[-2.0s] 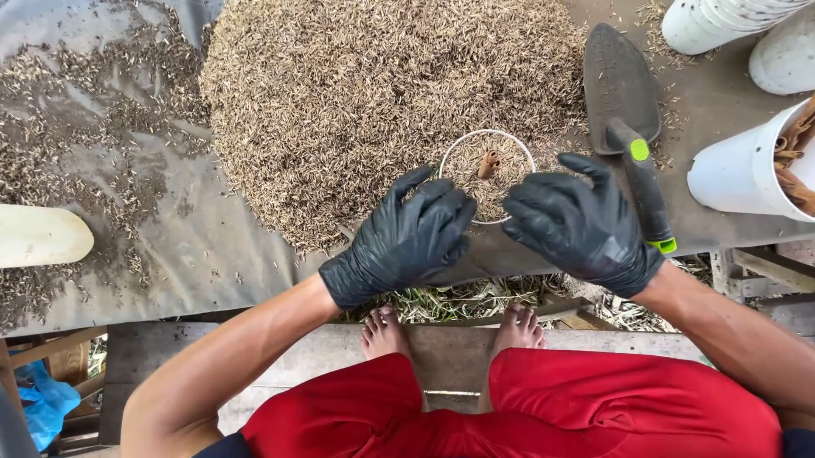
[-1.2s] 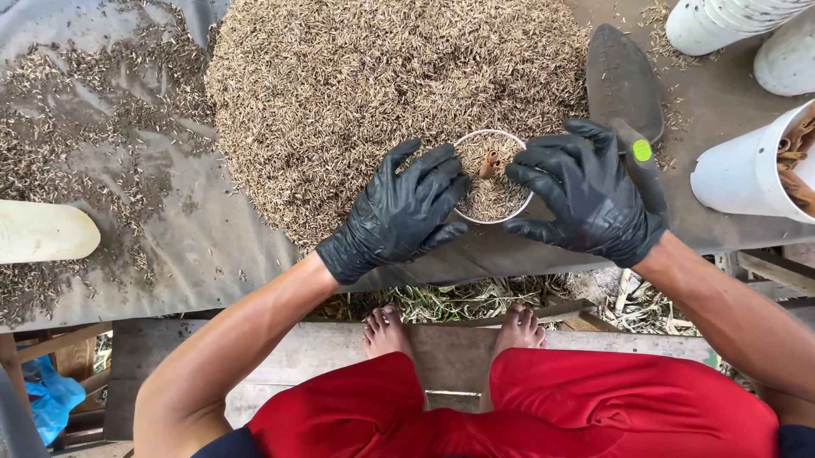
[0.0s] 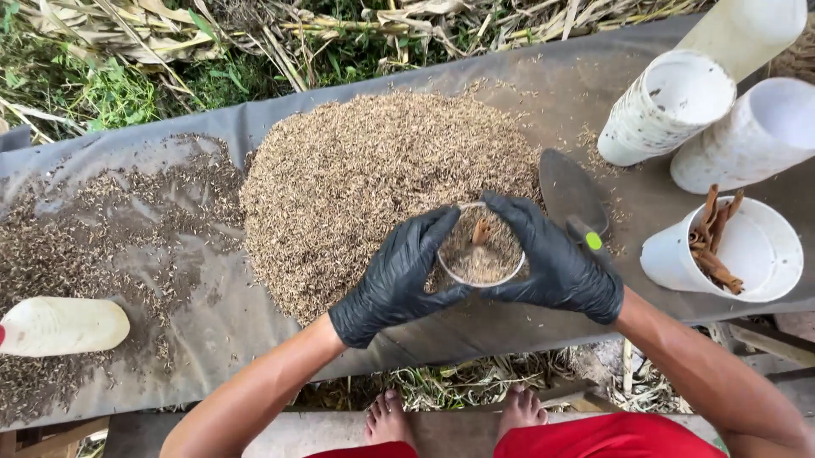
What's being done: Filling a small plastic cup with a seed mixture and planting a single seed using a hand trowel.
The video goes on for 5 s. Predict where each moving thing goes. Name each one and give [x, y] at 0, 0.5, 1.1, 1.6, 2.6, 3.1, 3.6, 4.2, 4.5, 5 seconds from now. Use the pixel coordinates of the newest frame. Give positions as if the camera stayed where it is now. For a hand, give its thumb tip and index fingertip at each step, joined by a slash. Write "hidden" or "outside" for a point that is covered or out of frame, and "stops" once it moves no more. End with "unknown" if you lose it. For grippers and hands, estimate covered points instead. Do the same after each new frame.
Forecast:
white plastic cup with seed mix and stick: [481, 247] [467, 66] [485, 57] [482, 62] [473, 92] stops
white plastic cup with drainage holes: hidden hidden hidden hidden [778, 113] [793, 114] [654, 194] [464, 304] [474, 299] [474, 299]
hand trowel with green-accented handle: [582, 229] [582, 229] [582, 229] [582, 229] [582, 229] [582, 229] [582, 229] [582, 229] [582, 229] [608, 256]
left hand: [474, 288]/[461, 206] [454, 89]/[445, 16] [463, 83]/[457, 42] [454, 90]/[445, 55] [447, 226]/[439, 158] [444, 263]/[438, 192] [441, 281]/[437, 210] [464, 349]/[443, 250] [448, 329]/[432, 254] [424, 282]/[417, 229]
right hand: [477, 297]/[481, 186] [449, 99]/[477, 14] [466, 77]/[507, 17] [458, 79]/[497, 21] [739, 111]/outside [739, 137]/[812, 74] unknown

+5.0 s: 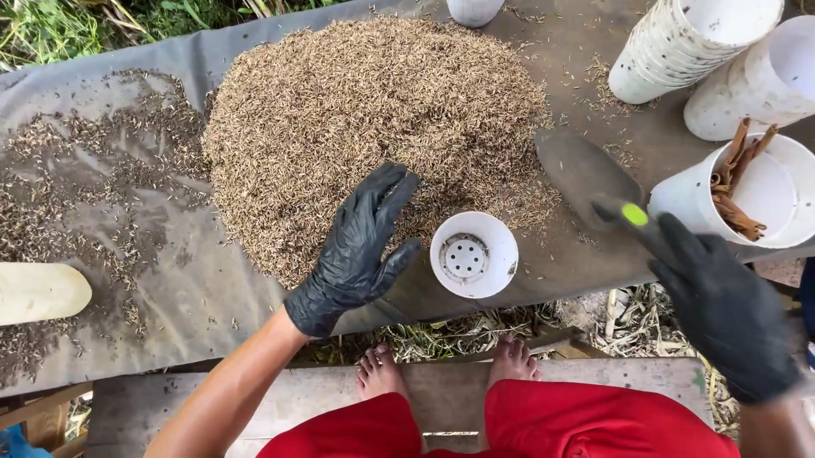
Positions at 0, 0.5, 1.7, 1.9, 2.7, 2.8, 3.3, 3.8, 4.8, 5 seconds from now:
white plastic cup with drainage holes: [474, 254] [474, 254] [474, 254] [477, 255] [422, 208] [423, 205] [437, 206] [344, 148] [348, 166] [361, 176]
hand trowel with green-accented handle: [618, 206] [584, 259] [509, 186] [519, 181] [563, 160] [557, 166] [518, 151] [623, 240] [488, 194] [499, 191]
left hand: [419, 237]/[411, 176] [407, 203]/[401, 152] [438, 221]/[420, 149] [480, 288]/[449, 196] [450, 246]/[362, 154] [457, 237]/[364, 144] [466, 236]/[387, 144] [387, 184]/[277, 101] [386, 205]/[279, 107] [392, 214]/[296, 117]
right hand: [659, 267]/[650, 216] [675, 303]/[618, 267] [553, 207]/[543, 173] [567, 205]/[555, 168] [630, 185]/[614, 141] [633, 185]/[606, 140] [610, 130]/[563, 74] [701, 278]/[678, 228] [539, 201]/[521, 175] [552, 201]/[542, 170]

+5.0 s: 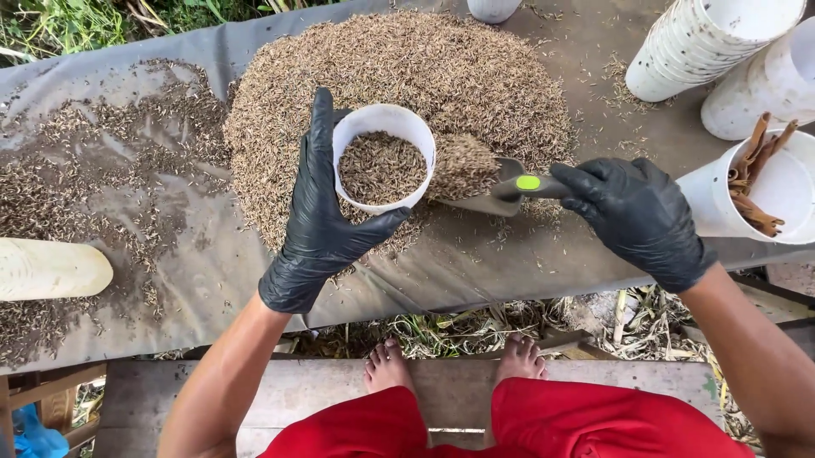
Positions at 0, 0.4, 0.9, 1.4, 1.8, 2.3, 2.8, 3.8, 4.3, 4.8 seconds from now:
white plastic cup with drainage holes: [383, 159] [397, 181] [428, 191] [408, 170] [400, 168] [408, 178] [386, 168] [413, 172] [434, 187] [438, 194]
hand trowel with green-accented handle: [513, 186] [572, 162] [524, 144] [603, 209] [504, 199] [584, 164] [608, 134] [602, 161] [602, 143] [631, 183]
left hand: [409, 202]/[322, 101] [418, 223]/[351, 117] [449, 227]/[379, 128] [428, 212]/[352, 121] [423, 215]/[339, 118] [430, 216]/[357, 125] [413, 203]/[324, 123] [437, 209]/[362, 117] [451, 218]/[393, 142] [451, 233]/[404, 140]
right hand: [566, 196]/[557, 165] [640, 177]/[630, 138] [615, 127]/[603, 101] [672, 231]/[657, 190] [558, 216]/[550, 186] [649, 187]/[646, 144] [683, 173]/[684, 136] [675, 202]/[675, 156] [669, 197]/[684, 141] [657, 246]/[671, 202]

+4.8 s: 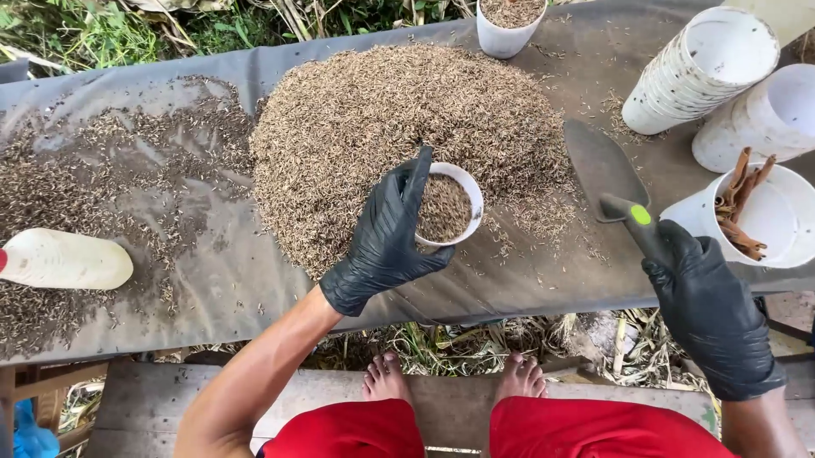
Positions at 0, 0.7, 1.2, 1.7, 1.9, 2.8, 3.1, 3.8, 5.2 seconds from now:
white plastic cup with drainage holes: [446, 205] [466, 229] [483, 247] [473, 249] stops
hand trowel with green-accented handle: [627, 205] [619, 189] [612, 184] stops
long brown stick-like seed: hidden hidden hidden hidden hidden hidden [764, 182] [797, 174] hidden
left hand: [456, 243]/[418, 153] [472, 266]/[453, 183] [489, 284]/[475, 210] [478, 295]/[475, 236] [474, 289]/[472, 256] [474, 296]/[481, 240] [470, 291]/[479, 240] [467, 287]/[474, 233] [463, 293]/[479, 239]
right hand: [650, 266]/[663, 224] [629, 232]/[645, 194] [615, 235]/[630, 192] [554, 261]/[560, 227] [520, 285]/[497, 245] [541, 276]/[536, 238] [767, 186]/[774, 164] outside unknown

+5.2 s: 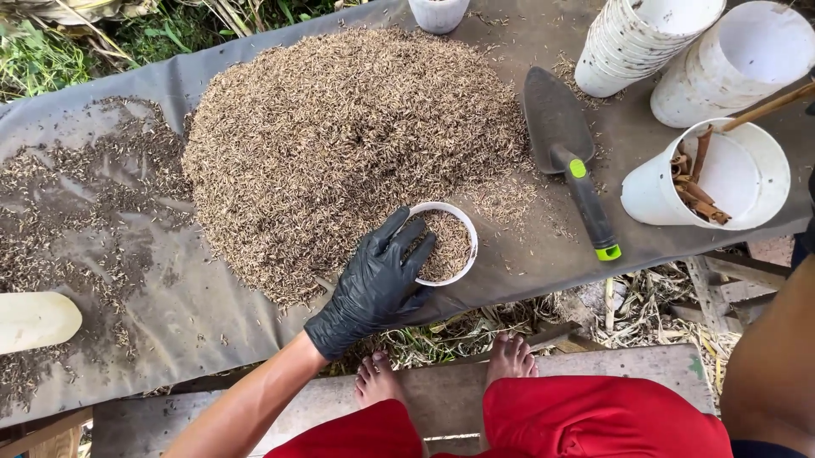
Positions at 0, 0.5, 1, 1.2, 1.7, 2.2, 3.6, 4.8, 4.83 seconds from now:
long brown stick-like seed: hidden hidden [687, 137] [511, 203] [433, 240] [461, 234] [446, 228] [445, 240] [445, 237]
left hand: [433, 289]/[439, 233] [440, 287]/[440, 237] [439, 273]/[421, 223] [453, 287]/[412, 214] [443, 274]/[400, 192] [440, 286]/[408, 203] stops

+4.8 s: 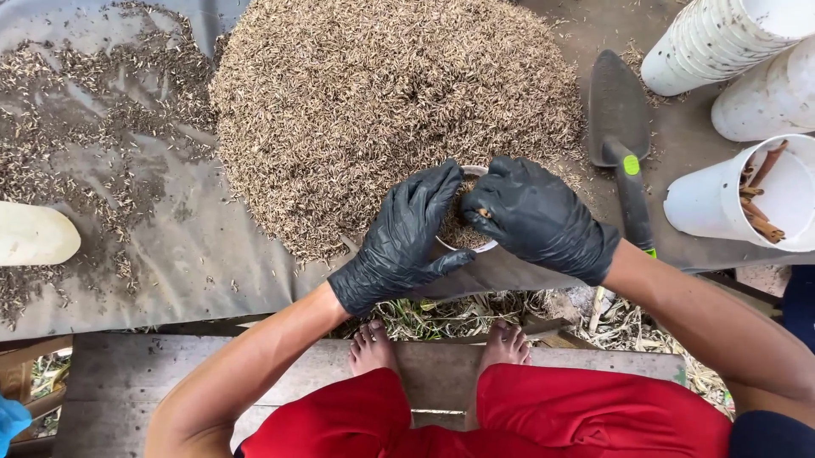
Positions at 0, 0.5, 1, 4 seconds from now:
left hand: [480, 257]/[462, 172] [483, 258]/[462, 173] [483, 258]/[463, 172] [452, 239]/[476, 186]
right hand: [465, 218]/[478, 209] [466, 215]/[479, 207] [468, 210]/[474, 197] [497, 233]/[477, 197]

